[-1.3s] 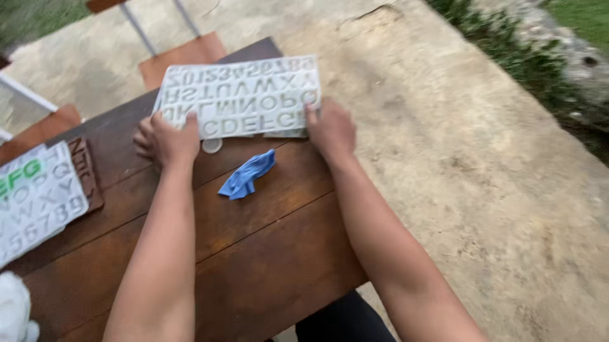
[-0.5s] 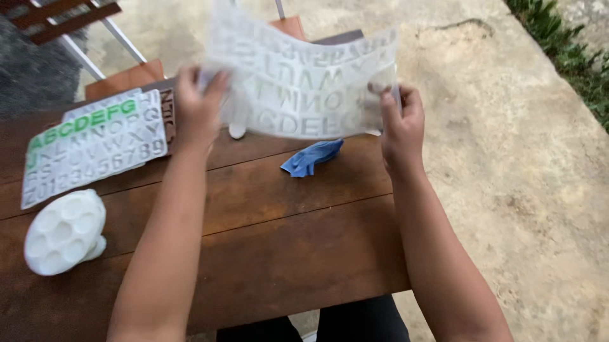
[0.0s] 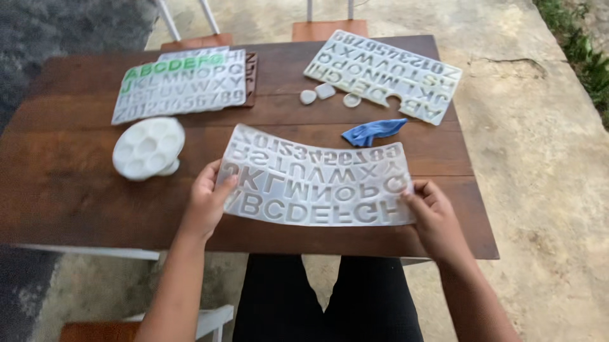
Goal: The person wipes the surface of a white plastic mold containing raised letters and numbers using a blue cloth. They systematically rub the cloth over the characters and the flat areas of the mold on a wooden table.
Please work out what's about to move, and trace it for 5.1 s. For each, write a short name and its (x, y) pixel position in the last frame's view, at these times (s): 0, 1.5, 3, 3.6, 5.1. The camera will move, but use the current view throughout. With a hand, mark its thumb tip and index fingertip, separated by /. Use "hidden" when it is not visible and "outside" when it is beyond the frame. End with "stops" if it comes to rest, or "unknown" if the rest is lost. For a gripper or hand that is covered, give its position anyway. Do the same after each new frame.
translucent white alphabet mold: (314, 186) (346, 203) (345, 198) (343, 196) (339, 196)
blue cloth: (372, 132) (375, 114) (313, 131) (318, 139) (317, 137)
left hand: (236, 177)/(231, 161) (282, 171)/(288, 145) (311, 139)/(310, 135) (310, 138)/(312, 133) (302, 141)/(309, 134)
right hand: (403, 192)/(400, 187) (390, 109)/(375, 103) (320, 145)/(315, 138) (328, 154)/(322, 139) (330, 155)/(326, 137)

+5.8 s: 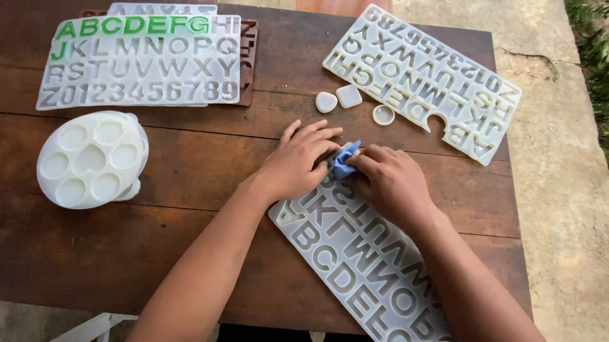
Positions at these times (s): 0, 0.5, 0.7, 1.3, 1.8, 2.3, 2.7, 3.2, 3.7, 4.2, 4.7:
translucent white alphabet mold: (371, 252) (371, 254) (370, 254) (370, 256) (373, 258) (383, 271) stops
blue cloth: (345, 160) (351, 153) (344, 157) (350, 159) (365, 160) (348, 159) (353, 145) (350, 153) (345, 173) (369, 175) (350, 163)
left hand: (327, 166)/(336, 153) (329, 167)/(336, 151) (328, 167)/(336, 152) (322, 166)/(347, 148) (324, 167)/(351, 149) (332, 144)/(334, 160) (328, 134)/(346, 148) (347, 155)/(357, 173) (335, 145)/(333, 148) (362, 202)/(345, 164) (345, 153)/(339, 151)
right hand: (357, 180)/(355, 168) (365, 161)/(365, 143) (349, 172)/(351, 157) (365, 171)/(365, 156) (379, 167)/(373, 148) (375, 160)/(375, 170) (372, 162)/(392, 122) (365, 162)/(363, 158) (363, 165)/(365, 165) (373, 168)/(374, 169) (352, 172)/(350, 166)

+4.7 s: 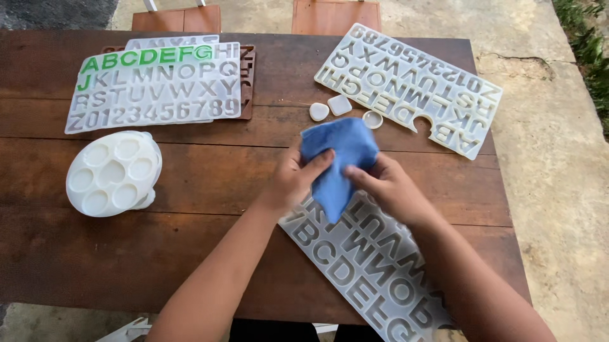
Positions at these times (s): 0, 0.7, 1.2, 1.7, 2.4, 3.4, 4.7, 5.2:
blue cloth: (339, 161) (334, 162) (337, 167) (330, 162) (339, 166) (328, 164) (333, 173) (330, 173)
left hand: (334, 152)/(329, 151) (327, 161)/(321, 149) (309, 150)/(319, 167) (304, 143)/(318, 137) (336, 170)/(337, 163) (307, 157)/(314, 160) (332, 171)/(330, 175) (331, 188)/(330, 144)
right hand: (341, 169)/(340, 165) (356, 158)/(349, 157) (377, 164)/(359, 166) (361, 162)/(361, 152) (367, 160)/(370, 146) (357, 179)/(341, 171) (341, 178)/(331, 166) (352, 177)/(339, 182)

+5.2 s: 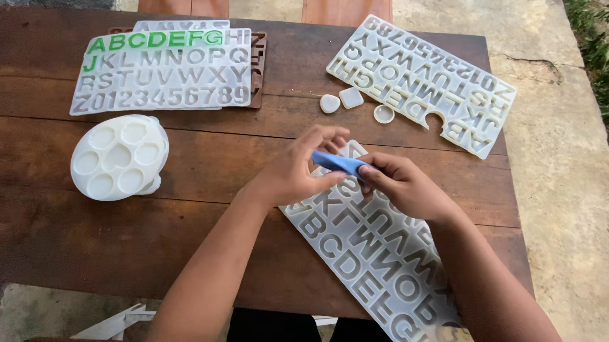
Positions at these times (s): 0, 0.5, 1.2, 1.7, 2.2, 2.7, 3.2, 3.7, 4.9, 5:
translucent white alphabet mold: (378, 243) (378, 243) (378, 243) (378, 243) (378, 243) (380, 250) (397, 259) (399, 259) (398, 254) (399, 254)
blue cloth: (343, 164) (345, 164) (359, 161) (361, 159) (380, 151) (369, 185) (367, 185) (323, 199) (341, 193) (339, 195)
left hand: (343, 180)/(345, 135) (349, 181)/(349, 141) (355, 156)/(362, 146) (357, 157)/(354, 153) (368, 164)/(362, 154) (347, 192)/(342, 169) (328, 188)/(323, 179) (327, 192)/(322, 153) (324, 200)/(321, 148) (323, 198)/(321, 148)
right hand: (364, 170)/(350, 175) (369, 168)/(360, 172) (365, 163)/(369, 170) (362, 159)/(362, 146) (373, 148)/(368, 141) (363, 190)/(369, 195) (360, 190)/(363, 177) (332, 212)/(337, 208) (337, 200)/(342, 189) (340, 204)/(343, 196)

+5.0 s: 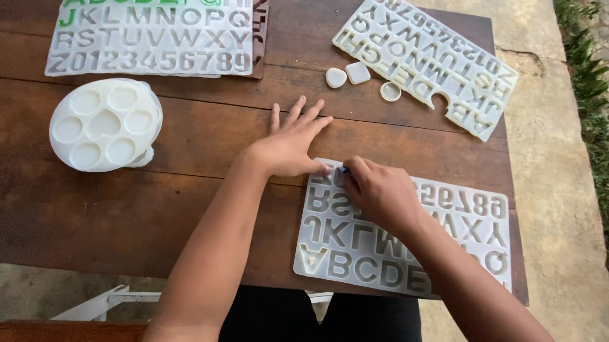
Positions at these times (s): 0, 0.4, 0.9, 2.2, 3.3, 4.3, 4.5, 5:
translucent white alphabet mold: (404, 230) (401, 235) (400, 234) (399, 238) (392, 239) (386, 237) stops
blue cloth: (345, 171) (359, 179) (384, 171) (366, 191) (354, 179) (354, 176) (359, 179) (359, 184)
left hand: (330, 173)/(328, 122) (330, 175)/(328, 122) (329, 175)/(329, 126) (352, 174)/(346, 170) (347, 179)/(344, 165) (345, 182)/(340, 157) stops
right hand: (346, 181)/(349, 172) (355, 188)/(357, 175) (378, 177)/(379, 165) (362, 197)/(365, 188) (354, 187)/(360, 181) (351, 184)/(359, 176) (354, 186)/(356, 177) (353, 191)/(355, 180)

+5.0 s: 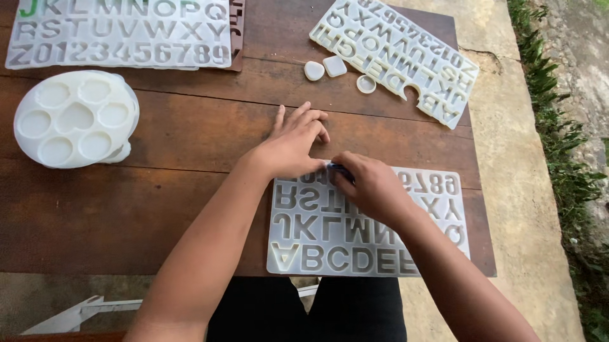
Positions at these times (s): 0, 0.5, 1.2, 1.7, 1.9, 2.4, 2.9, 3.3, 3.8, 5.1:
translucent white alphabet mold: (366, 219) (365, 219) (358, 222) (360, 225) (359, 225) (358, 227) (355, 226) (356, 225) (358, 227) (351, 206)
blue cloth: (340, 171) (348, 186) (376, 185) (348, 177) (349, 178) (356, 181) (366, 188) (355, 183) (360, 191) (370, 139)
left hand: (326, 168)/(321, 145) (328, 169)/(321, 145) (323, 168)/(318, 146) (341, 171)/(337, 166) (340, 173)/(337, 169) (338, 172)/(335, 169) (337, 172)/(335, 169) (339, 172)/(337, 168) (340, 171)/(337, 166) (318, 151)/(315, 149)
right hand: (335, 177)/(336, 167) (342, 192)/(344, 183) (371, 190)/(370, 177) (352, 180)/(349, 169) (360, 181)/(356, 179) (357, 190)/(361, 182) (364, 194)/(356, 180) (352, 191)/(351, 177) (356, 196)/(357, 184) (365, 141)/(365, 133)

